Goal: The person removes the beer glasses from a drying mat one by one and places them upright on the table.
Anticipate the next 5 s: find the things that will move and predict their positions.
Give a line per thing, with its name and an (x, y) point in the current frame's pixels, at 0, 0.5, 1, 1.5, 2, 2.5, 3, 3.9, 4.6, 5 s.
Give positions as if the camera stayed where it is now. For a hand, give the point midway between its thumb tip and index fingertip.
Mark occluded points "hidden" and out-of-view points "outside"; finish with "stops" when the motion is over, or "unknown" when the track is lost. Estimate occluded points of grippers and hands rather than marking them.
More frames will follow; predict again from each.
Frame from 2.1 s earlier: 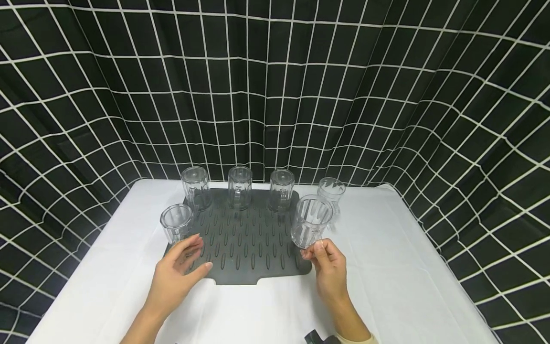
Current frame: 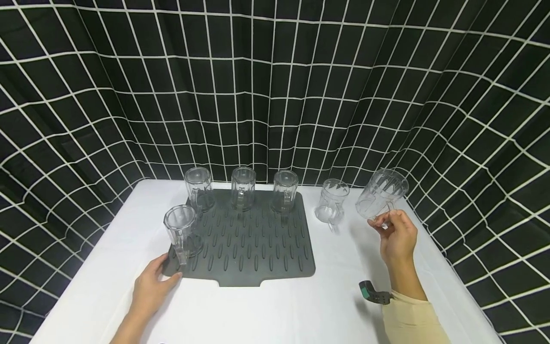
clear glass beer mug: (381, 195) (370, 195) (364, 199) stops
right hand: (394, 216) (385, 209) (380, 210) (378, 212) (377, 211) (393, 208) (406, 214) (350, 217) (283, 226) (258, 232)

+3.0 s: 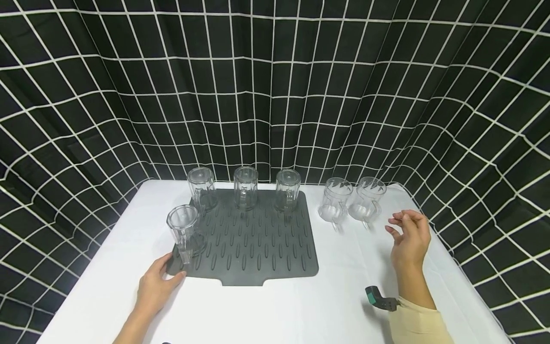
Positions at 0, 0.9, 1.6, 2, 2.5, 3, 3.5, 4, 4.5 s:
right hand: (411, 213) (351, 217) (284, 225) (260, 232) (232, 238) (215, 241) (200, 242) (193, 243) (186, 247)

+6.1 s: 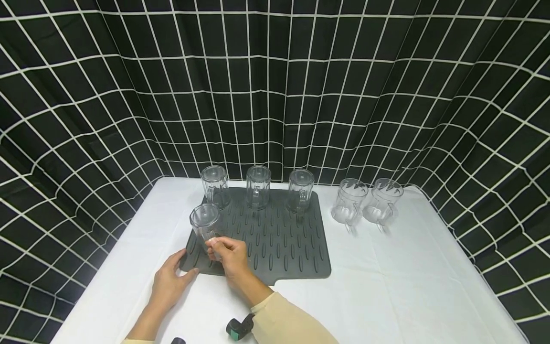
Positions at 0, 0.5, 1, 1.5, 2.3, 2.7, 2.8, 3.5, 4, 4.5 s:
clear glass beer mug: (208, 226) (224, 224) (240, 220) (254, 224) (261, 230) (260, 230) (260, 230) (256, 230) (253, 221) (251, 221)
left hand: (194, 259) (195, 258) (195, 258) (195, 255) (230, 215) (239, 219) (242, 222) (242, 232) stops
right hand: (213, 243) (232, 243) (242, 248) (252, 254) (257, 262) (256, 263) (257, 264) (261, 257) (279, 237) (274, 238)

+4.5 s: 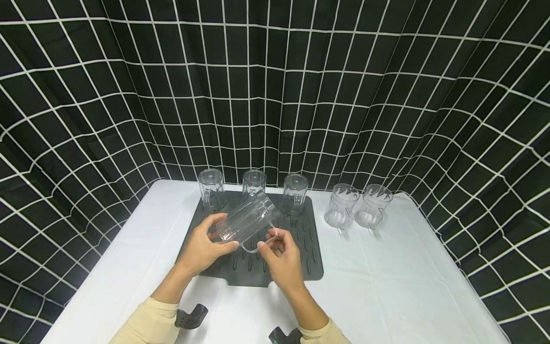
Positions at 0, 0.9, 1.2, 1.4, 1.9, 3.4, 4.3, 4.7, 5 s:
clear glass beer mug: (247, 221) (248, 221) (249, 221) (251, 222) (265, 219) (327, 217) (405, 203) (425, 199) (423, 198)
left hand: (237, 230) (244, 234) (245, 235) (246, 235) (239, 237) (193, 249) (192, 256) stops
right hand: (269, 238) (269, 236) (268, 239) (269, 240) (278, 242) (343, 245) (421, 228) (444, 219) (445, 217)

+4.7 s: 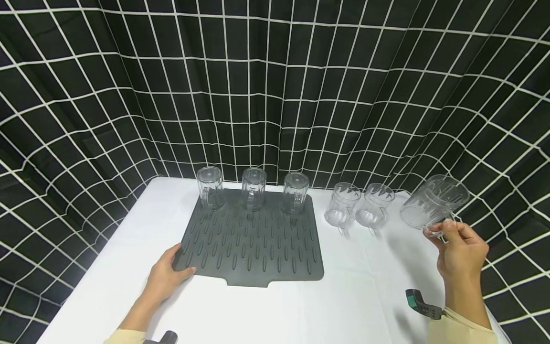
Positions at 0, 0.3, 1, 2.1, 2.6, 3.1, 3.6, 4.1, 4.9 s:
clear glass beer mug: (433, 203) (429, 201) (419, 204) (410, 211) stops
right hand: (448, 221) (449, 218) (436, 217) (426, 223) (434, 220) (465, 228) (450, 233) (398, 225) (337, 202)

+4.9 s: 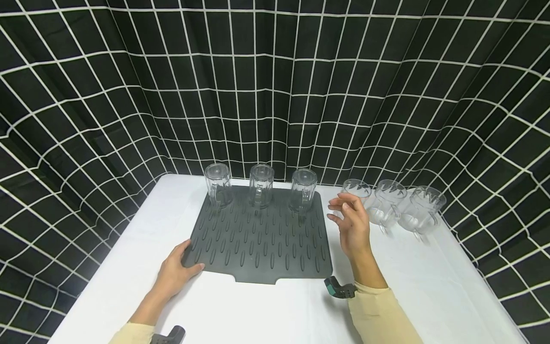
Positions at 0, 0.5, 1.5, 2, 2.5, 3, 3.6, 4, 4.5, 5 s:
clear glass beer mug: (302, 191) (302, 191) (302, 191) (302, 191) (302, 191) (303, 190) (307, 193) (312, 191) (314, 192) (314, 196)
right hand: (346, 200) (334, 198) (319, 197) (311, 198) (308, 196) (307, 197) (311, 201) (317, 202) (315, 211) (312, 217)

